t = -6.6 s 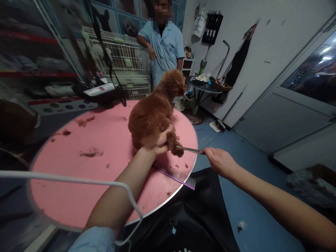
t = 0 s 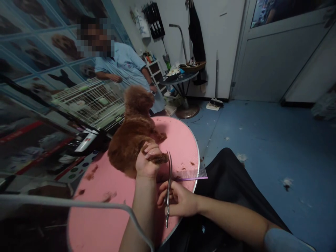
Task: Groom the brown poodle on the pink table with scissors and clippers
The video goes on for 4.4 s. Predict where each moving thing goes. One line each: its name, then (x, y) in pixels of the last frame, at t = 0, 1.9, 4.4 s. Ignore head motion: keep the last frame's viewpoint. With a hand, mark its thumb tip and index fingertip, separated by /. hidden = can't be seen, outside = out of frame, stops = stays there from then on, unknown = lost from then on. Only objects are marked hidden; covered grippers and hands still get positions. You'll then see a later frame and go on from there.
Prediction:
brown poodle: (135, 137) (126, 142) hidden
curved steel scissors: (169, 187) (203, 142) (179, 170)
purple metal comb: (189, 176) (203, 122) (176, 177)
right hand: (160, 218)/(161, 193) (210, 137)/(205, 133) (182, 184)/(186, 176)

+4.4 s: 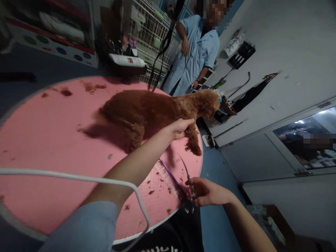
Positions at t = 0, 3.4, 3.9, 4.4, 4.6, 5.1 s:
curved steel scissors: (190, 182) (206, 180) (206, 169) (206, 161) (197, 165) (181, 153)
right hand: (189, 200)/(188, 192) (215, 205)/(198, 190) (206, 186)/(204, 178) (207, 177)/(204, 169) (194, 178)/(192, 171) (179, 166)/(179, 157)

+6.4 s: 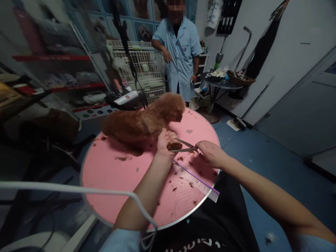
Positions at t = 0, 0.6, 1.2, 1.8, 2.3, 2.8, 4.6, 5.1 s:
curved steel scissors: (190, 148) (189, 151) (194, 151) (194, 152) (191, 151) (184, 156) (186, 188) (215, 149)
purple metal comb: (195, 180) (195, 180) (195, 180) (195, 180) (195, 180) (195, 180) (186, 169) (211, 158)
left hand: (164, 128)/(165, 137) (158, 127)/(160, 137) (161, 127)/(164, 137) (161, 128)/(165, 138) (158, 128)/(163, 138) (155, 129)/(155, 139) (166, 125)/(165, 127) (153, 126)/(165, 127)
right hand: (201, 152)/(195, 150) (202, 151)/(197, 152) (211, 151)/(205, 153) (213, 152)/(207, 155) (207, 154)/(203, 156) (187, 165)/(184, 161) (195, 188)/(194, 186) (211, 156)/(208, 161)

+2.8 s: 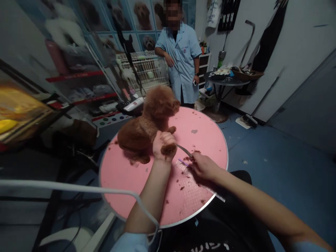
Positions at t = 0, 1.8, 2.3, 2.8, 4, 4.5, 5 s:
brown poodle: (147, 126) (150, 129) (155, 130) (161, 134) hidden (164, 131) (165, 129)
curved steel scissors: (189, 155) (193, 187) (221, 148) (206, 188) (217, 187) (202, 186) (201, 185)
purple metal comb: (201, 181) (193, 169) (218, 157) (188, 168) (207, 187) (196, 177) (196, 177)
left hand: (159, 131)/(159, 140) (171, 127)/(170, 129) (159, 128)/(169, 129) (160, 139)/(166, 149) unknown
right hand: (193, 164)/(190, 160) (202, 187)/(201, 185) (216, 155)/(215, 160) (211, 166)/(204, 165) (207, 180)/(204, 188) (207, 208)/(202, 197) (208, 203)/(202, 195)

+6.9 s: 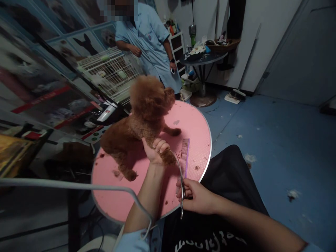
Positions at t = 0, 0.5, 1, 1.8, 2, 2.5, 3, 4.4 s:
curved steel scissors: (182, 181) (185, 178) (186, 173) (188, 167) (188, 166) (186, 166) (192, 164) (203, 168)
left hand: (141, 138)/(152, 147) (142, 137)/(152, 146) (141, 138)/(153, 146) (143, 135)/(156, 141) (142, 135)/(155, 142) (143, 136)/(153, 142) (148, 133)/(155, 139) (155, 125)/(158, 138)
right hand: (182, 206)/(175, 190) (189, 197)/(185, 192) (194, 190)/(189, 186) (203, 180)/(195, 165) (203, 181)/(194, 168) (199, 181)/(191, 169) (199, 181)/(192, 173) (226, 179)/(208, 185)

